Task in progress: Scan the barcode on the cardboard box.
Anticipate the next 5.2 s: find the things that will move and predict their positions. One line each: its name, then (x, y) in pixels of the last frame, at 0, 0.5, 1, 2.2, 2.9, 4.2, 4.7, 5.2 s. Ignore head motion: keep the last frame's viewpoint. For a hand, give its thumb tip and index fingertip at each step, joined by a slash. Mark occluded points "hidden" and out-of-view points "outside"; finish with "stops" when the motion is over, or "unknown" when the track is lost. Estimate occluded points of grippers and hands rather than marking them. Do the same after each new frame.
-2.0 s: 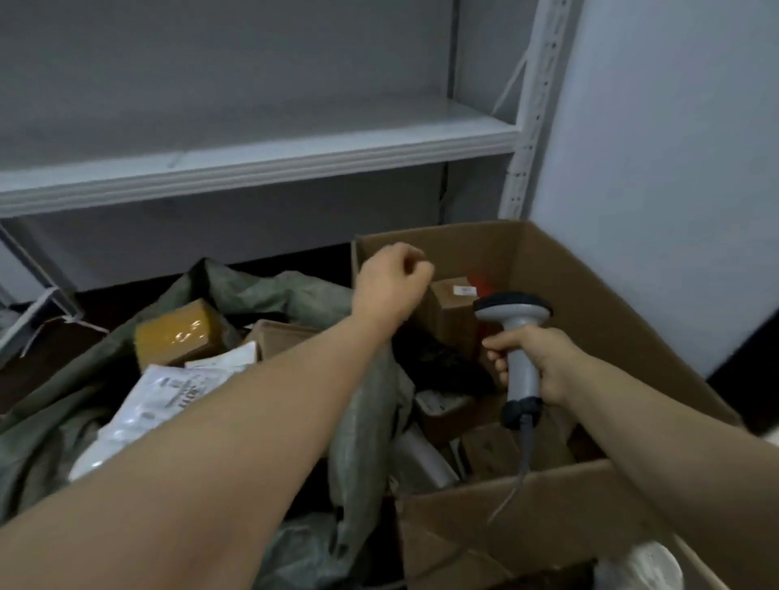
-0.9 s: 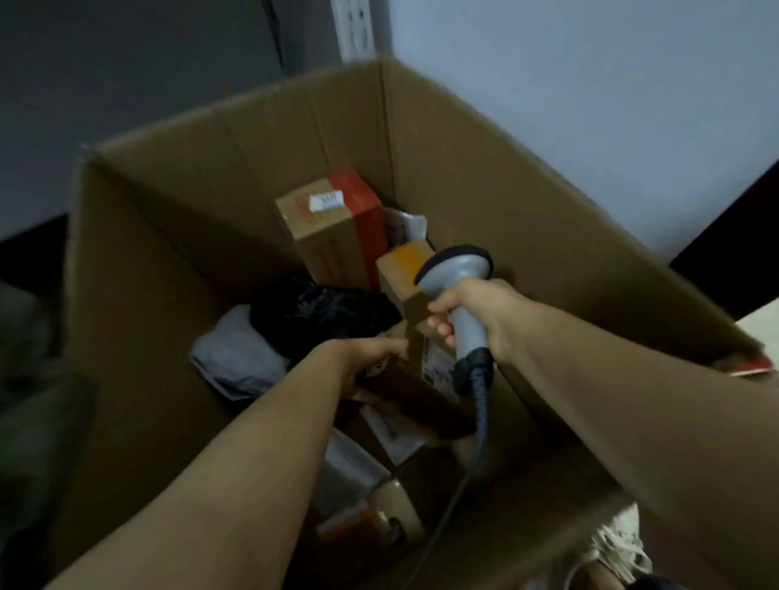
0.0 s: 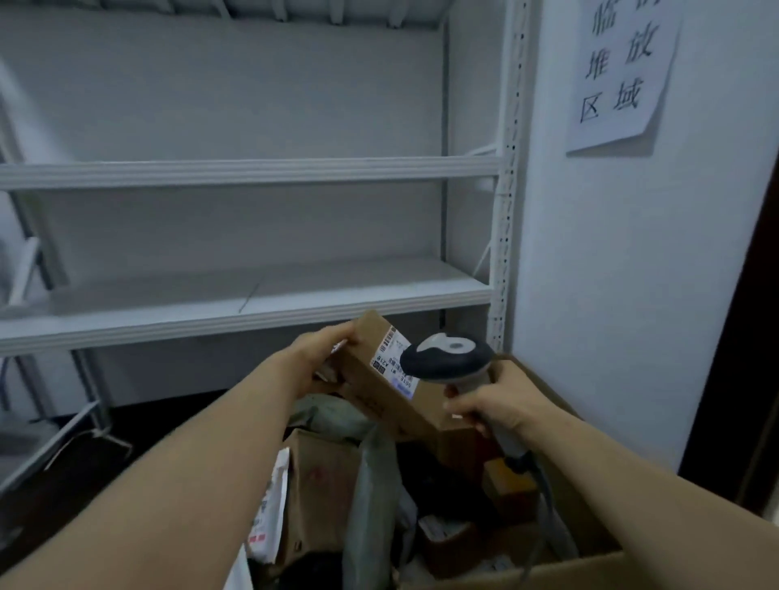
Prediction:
grey barcode scanner: (469, 387) (429, 376) (434, 376) (424, 408) (371, 413) (324, 330) (355, 379) (395, 419)
brown cardboard box with white label: (387, 377) (347, 382) (342, 357) (271, 375) (254, 420) (261, 412) stops
green woven sack: (335, 499) (335, 499) (335, 499) (335, 499) (250, 494) (198, 455) (216, 487) (247, 513)
left hand: (363, 340)/(354, 350) (323, 340)/(319, 345) (312, 341)/(293, 313) (280, 370)/(193, 341) (273, 407)/(225, 397) unknown
right hand: (445, 411)/(451, 398) (421, 416)/(417, 398) (398, 388)/(405, 385) (388, 423)/(396, 415) (340, 420)/(357, 418) (298, 341)/(316, 331) (327, 389)/(350, 384) (366, 429)/(387, 419)

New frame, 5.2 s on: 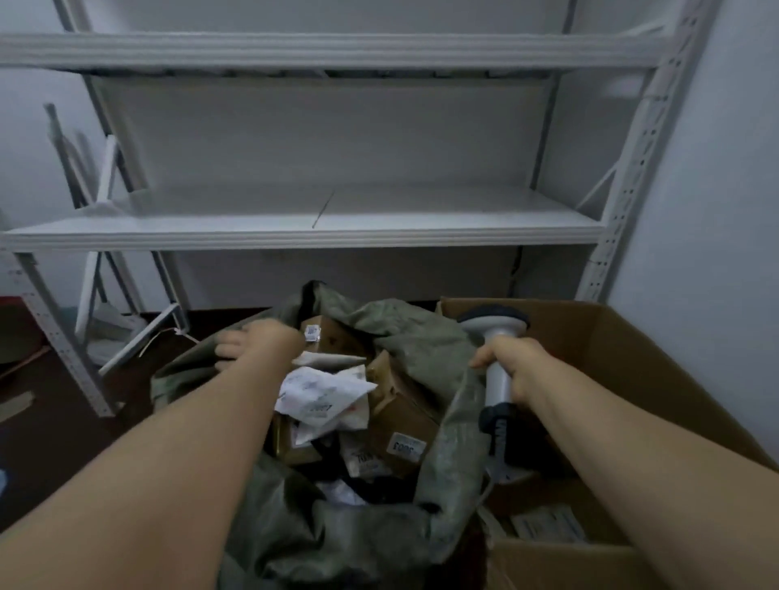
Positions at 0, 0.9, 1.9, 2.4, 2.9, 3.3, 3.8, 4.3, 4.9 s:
grey barcode scanner: (497, 362) (606, 462) (605, 479) (595, 480) (598, 482) (632, 463) (675, 377) (718, 338) (699, 327)
taped cardboard box with orange-edged label: hidden (545, 574) (545, 574) (562, 543) (580, 511) (595, 484) (618, 380) (645, 300) (595, 266)
green woven sack: (335, 438) (288, 387) stops
left hand: (290, 346)/(253, 347) (545, 500)/(538, 495) (536, 557)/(548, 562) unknown
right hand: (463, 369)/(484, 360) (586, 460)/(588, 464) (585, 474)/(585, 476) (575, 476)/(576, 479) (580, 477)/(578, 481) (608, 456)/(604, 462) (630, 385)/(657, 367) (655, 334)/(645, 334) (643, 338)/(654, 332)

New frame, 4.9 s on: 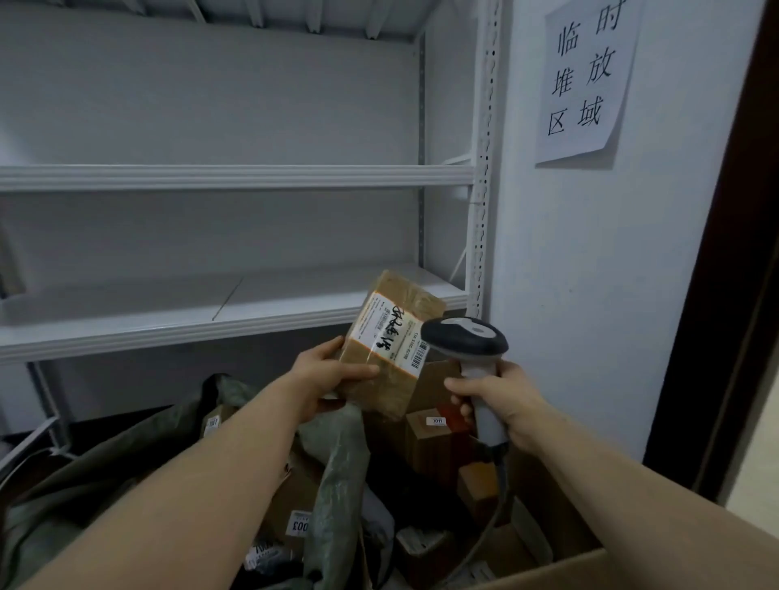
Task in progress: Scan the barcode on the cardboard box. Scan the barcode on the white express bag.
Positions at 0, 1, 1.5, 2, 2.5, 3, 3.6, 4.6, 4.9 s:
grey barcode scanner: (477, 375) (450, 387) (397, 404) (472, 438) (479, 482) (475, 498) (505, 390) (460, 376) (488, 391)
taped cardboard box with orange-edged label: (389, 344) (348, 336) (226, 405) (115, 554) stops
white express bag: (377, 523) (377, 523) (377, 523) (377, 523) (377, 523) (390, 508) (443, 392) (406, 402) (390, 368)
left hand: (382, 373)/(351, 336) (333, 352)/(321, 325) (220, 395)/(195, 405) (382, 395)/(391, 399) (402, 489)/(391, 487) (388, 478)/(379, 483) (417, 352)/(418, 377) (388, 407)/(399, 438) (392, 388)/(387, 389)
right hand: (445, 388)/(455, 382) (431, 412)/(435, 382) (378, 426)/(384, 415) (446, 441)/(453, 439) (461, 480)/(462, 478) (455, 496)/(457, 497) (480, 372)/(482, 386) (426, 372)/(435, 369) (453, 384)/(462, 382)

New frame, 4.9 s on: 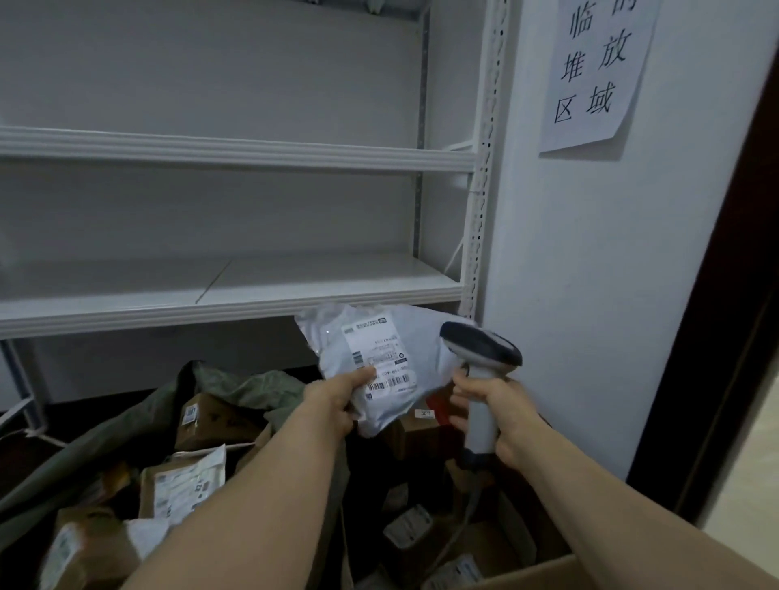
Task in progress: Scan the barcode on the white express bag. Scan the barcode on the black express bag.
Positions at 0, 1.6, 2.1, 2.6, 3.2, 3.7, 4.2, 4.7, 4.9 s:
grey barcode scanner: (482, 387) (388, 406) (329, 435) (433, 445) (512, 462) (482, 475) (498, 435) (475, 388) (454, 395)
white express bag: (380, 359) (217, 356) (187, 405) (158, 451) stops
black express bag: (399, 487) (399, 487) (399, 487) (399, 487) (399, 487) (399, 492) (435, 401) (376, 343) (358, 339)
left hand: (381, 381)/(377, 382) (200, 371)/(199, 384) unknown
right hand: (446, 379)/(455, 377) (348, 415)/(354, 418) (297, 439)/(305, 441) (403, 442)/(408, 445) (491, 454)/(495, 455) (467, 471)/(467, 470) (475, 431)/(478, 431) (439, 386)/(445, 380) (422, 400)/(428, 394)

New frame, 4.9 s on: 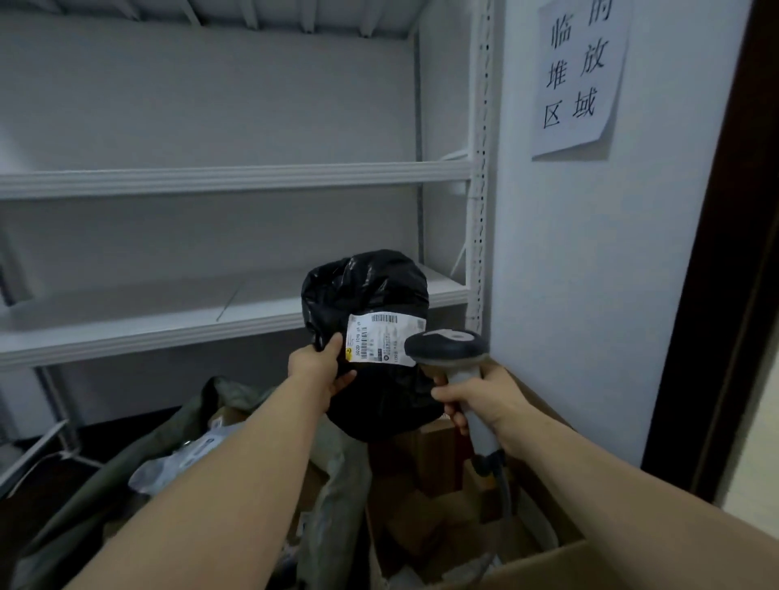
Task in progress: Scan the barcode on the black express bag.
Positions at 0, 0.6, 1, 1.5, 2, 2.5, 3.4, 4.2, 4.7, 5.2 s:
grey barcode scanner: (463, 389) (485, 365) (463, 363) (430, 389) (429, 387) (425, 382) (369, 372) (363, 369) (351, 374) (380, 381)
black express bag: (371, 344) (405, 399) (368, 376) (337, 359) (336, 361) (335, 363) (321, 346) (314, 345) (305, 351) (282, 349)
left hand: (342, 333)/(342, 343) (376, 392)/(364, 407) (351, 357)/(331, 367) (323, 342)/(306, 352) (323, 344)/(308, 353) (322, 346)/(306, 355) (315, 320)/(288, 325) (305, 319)/(281, 323) (293, 328)/(272, 329) (255, 325)/(243, 338)
right hand: (433, 395)/(438, 389) (448, 373)/(462, 358) (430, 370)/(443, 359) (396, 398)/(405, 393) (396, 394)/(404, 392) (394, 392)/(400, 390) (373, 407)/(372, 383) (371, 402)/(369, 383) (357, 407)/(359, 387) (354, 402)/(359, 396)

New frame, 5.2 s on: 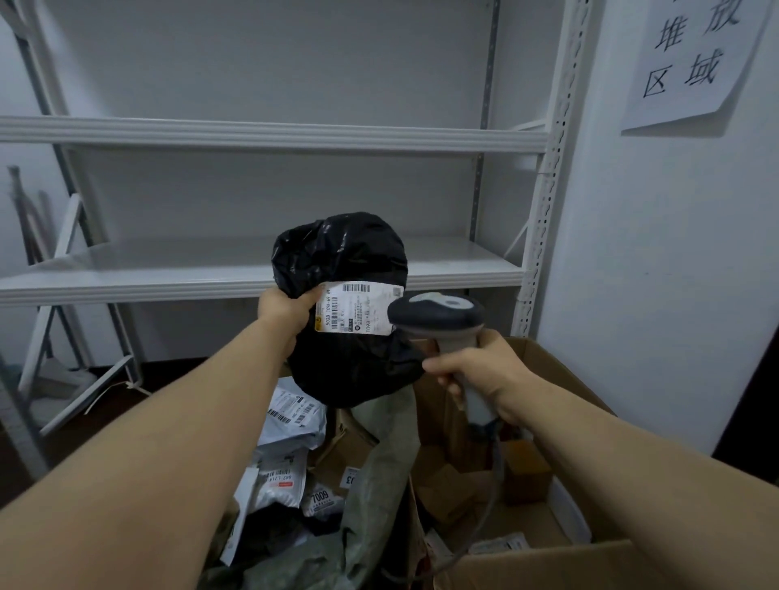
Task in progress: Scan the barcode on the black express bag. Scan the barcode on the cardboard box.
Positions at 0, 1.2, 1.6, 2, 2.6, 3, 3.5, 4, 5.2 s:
grey barcode scanner: (453, 350) (468, 335) (433, 372) (433, 395) (498, 430) (566, 475) (529, 484) (544, 472) (517, 358)
black express bag: (346, 309) (347, 309) (309, 389) (307, 407) stops
small brown cardboard box: (447, 493) (447, 493) (447, 493) (447, 493) (447, 493) (447, 493) (459, 486) (492, 443) (453, 341)
left hand: (325, 282)/(312, 294) (320, 288)/(309, 307) (266, 366)/(211, 374) (333, 414)/(308, 378) (367, 348)/(349, 363) (502, 427)/(502, 428) (478, 501)/(443, 464) (498, 472)/(473, 420) (481, 332)/(477, 343)
right hand: (425, 368)/(430, 363) (431, 337)/(440, 333) (400, 372)/(406, 370) (404, 395)/(407, 393) (469, 423)/(474, 426) (542, 471)/(546, 470) (510, 478)/(511, 477) (523, 465)/(527, 464) (484, 362)/(499, 345)

